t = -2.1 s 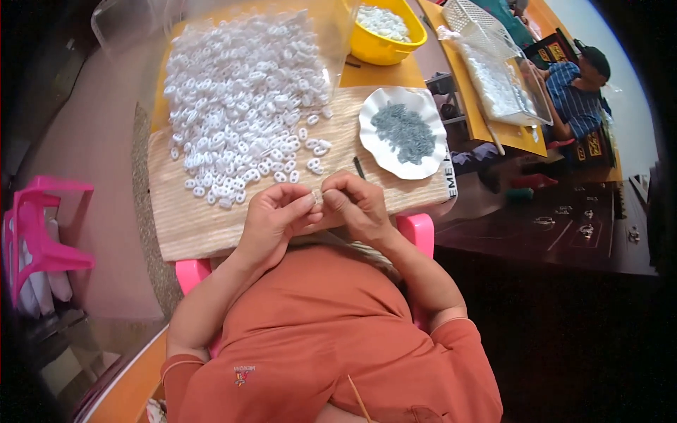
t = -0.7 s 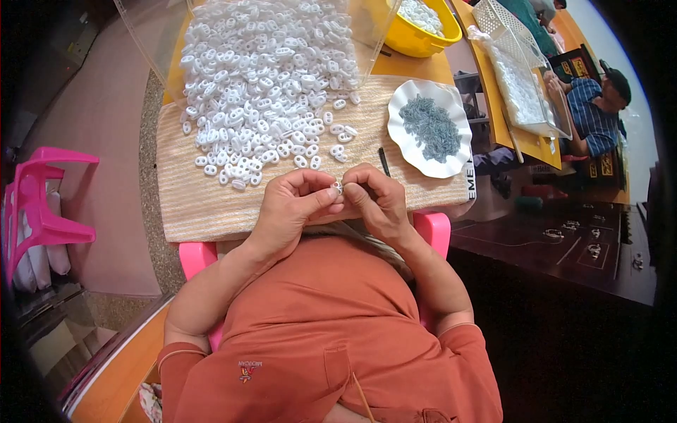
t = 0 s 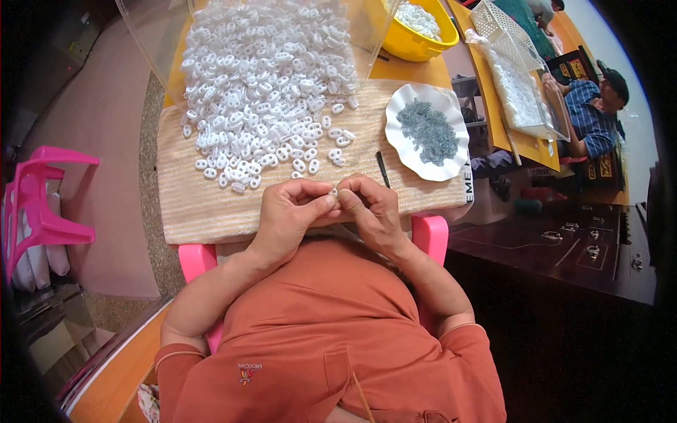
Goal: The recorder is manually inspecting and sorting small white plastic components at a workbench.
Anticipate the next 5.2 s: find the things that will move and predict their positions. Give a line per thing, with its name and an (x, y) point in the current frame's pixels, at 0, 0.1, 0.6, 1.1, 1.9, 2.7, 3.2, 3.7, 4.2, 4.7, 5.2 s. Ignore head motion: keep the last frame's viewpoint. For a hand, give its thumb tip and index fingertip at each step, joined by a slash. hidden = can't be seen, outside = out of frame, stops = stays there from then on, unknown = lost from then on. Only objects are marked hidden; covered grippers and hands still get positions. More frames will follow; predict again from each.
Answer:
small white plastic insert: (334, 192) (334, 192) (335, 191) (313, 176) (308, 170) (314, 175) (317, 177) (319, 177) (322, 178) stops
white oval two-hole plastic shell: (334, 154) (334, 154) (334, 154) (334, 154) (335, 159) (341, 166) (328, 179) (329, 184) (332, 181) (338, 175) (337, 177)
left hand: (330, 198)/(332, 189) (331, 198)/(333, 189) (329, 196)/(331, 187) (307, 177)/(308, 168) (301, 172)/(299, 163) unknown
right hand: (342, 194)/(338, 198) (342, 194)/(336, 196) (345, 191)/(339, 191) (358, 179)/(357, 175) (339, 166)/(344, 157) (343, 172)/(340, 158) (334, 185)/(330, 172) (338, 188)/(332, 178) (335, 190)/(326, 174) (342, 184)/(334, 164) (341, 187)/(333, 167)

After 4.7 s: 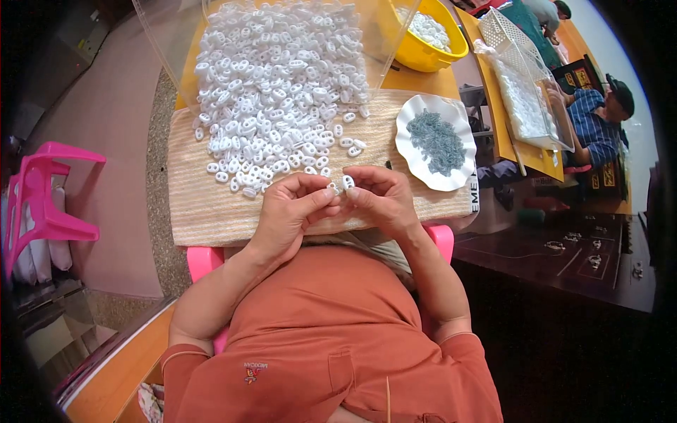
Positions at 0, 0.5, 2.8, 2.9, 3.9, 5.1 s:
white oval two-hole plastic shell: (348, 183) (347, 185) (348, 199) (352, 199) hidden hidden
left hand: (325, 193)/(327, 182) (328, 193)/(328, 184) (336, 204)/(333, 202) (337, 203)/(334, 202) (311, 370)/(329, 367) outside
right hand: (351, 192)/(344, 172) (350, 195)/(342, 175) (348, 209)/(339, 195) (348, 210)/(340, 198) (417, 114)/(417, 106) (340, 156)/(339, 148)

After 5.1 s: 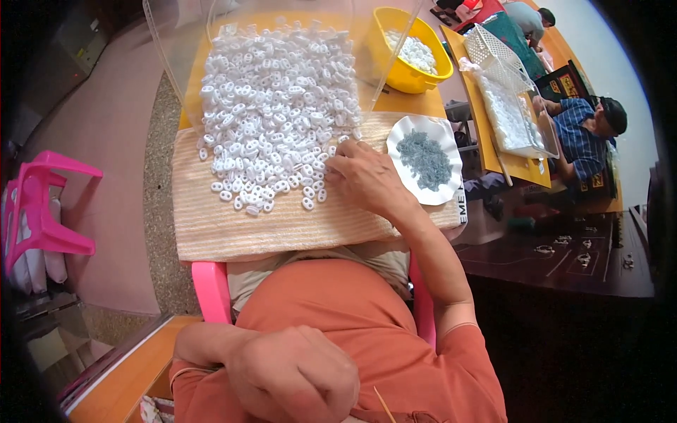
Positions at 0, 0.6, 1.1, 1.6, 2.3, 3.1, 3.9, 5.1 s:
small white plastic insert: (351, 192) (351, 192) (351, 192) (351, 192) (351, 192) (351, 192) (351, 192) (344, 227)
left hand: outside (355, 343)/(365, 343) (359, 322)/(369, 317) (359, 308)/(367, 302) (359, 294)/(368, 288) (361, 289)/(369, 283) (358, 284)/(366, 275) (338, 227)/(340, 219)
right hand: (337, 175)/(335, 168) (340, 176)/(336, 170) (334, 180)/(335, 175) (317, 176)/(318, 167) (323, 164)/(323, 160) (356, 171)/(354, 162) (373, 158)/(372, 148) (346, 232)/(350, 227)

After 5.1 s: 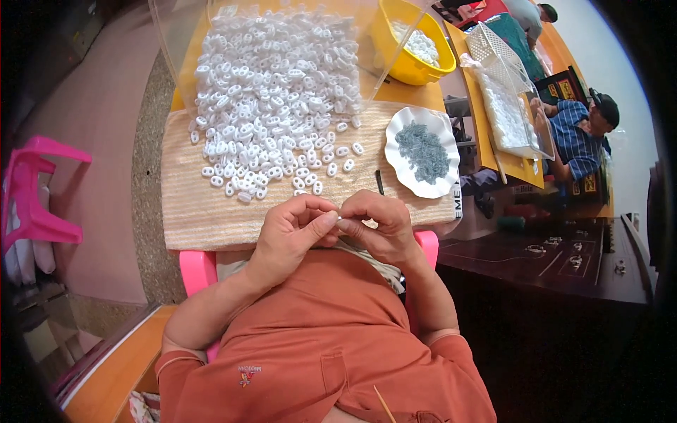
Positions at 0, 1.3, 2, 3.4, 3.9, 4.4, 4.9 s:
small white plastic insert: (338, 217) (328, 209) (325, 208) stops
left hand: (333, 217)/(335, 209) (322, 214)/(326, 202) (320, 211)/(323, 201) (318, 207)/(322, 200) (319, 207)/(322, 200) stops
right hand: (341, 223)/(346, 217) (348, 185)/(338, 175) (353, 195)/(352, 191) (337, 204)/(332, 204) (335, 206)/(330, 206) stops

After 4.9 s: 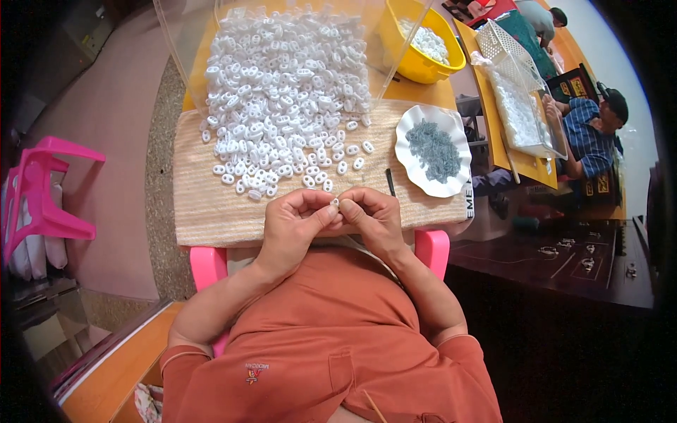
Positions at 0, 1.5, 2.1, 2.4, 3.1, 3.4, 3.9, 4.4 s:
white oval two-hole plastic shell: (359, 163) (359, 163) (356, 164) (354, 165) (343, 190) stops
right hand: (343, 204)/(336, 206) (350, 199)/(344, 203) (359, 169)/(366, 159) (357, 172)/(360, 160) (349, 196)/(344, 181) stops

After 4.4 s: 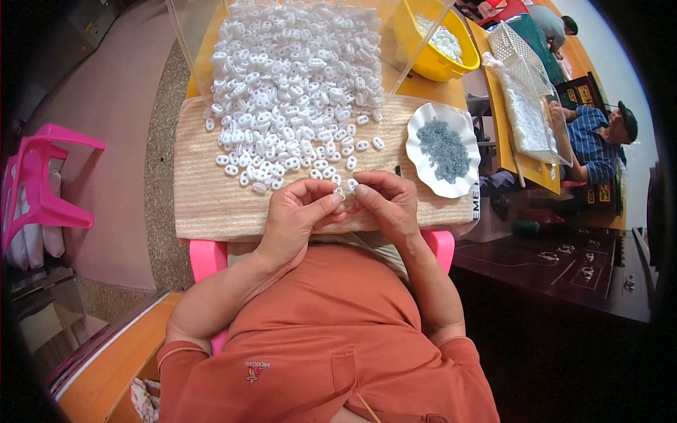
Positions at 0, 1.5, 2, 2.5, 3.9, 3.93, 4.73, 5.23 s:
left hand: (334, 195)/(336, 189) (336, 198)/(338, 191) (338, 201)/(340, 193) (339, 202)/(342, 192) (347, 207)/(345, 203) (347, 207)/(345, 204) unknown
right hand: (360, 189)/(354, 177) (353, 198)/(346, 185) (356, 202)/(346, 187) (360, 205)/(349, 189) (443, 92)/(440, 94) (453, 81)/(449, 82) (374, 180)/(376, 176) (376, 178)/(382, 176)

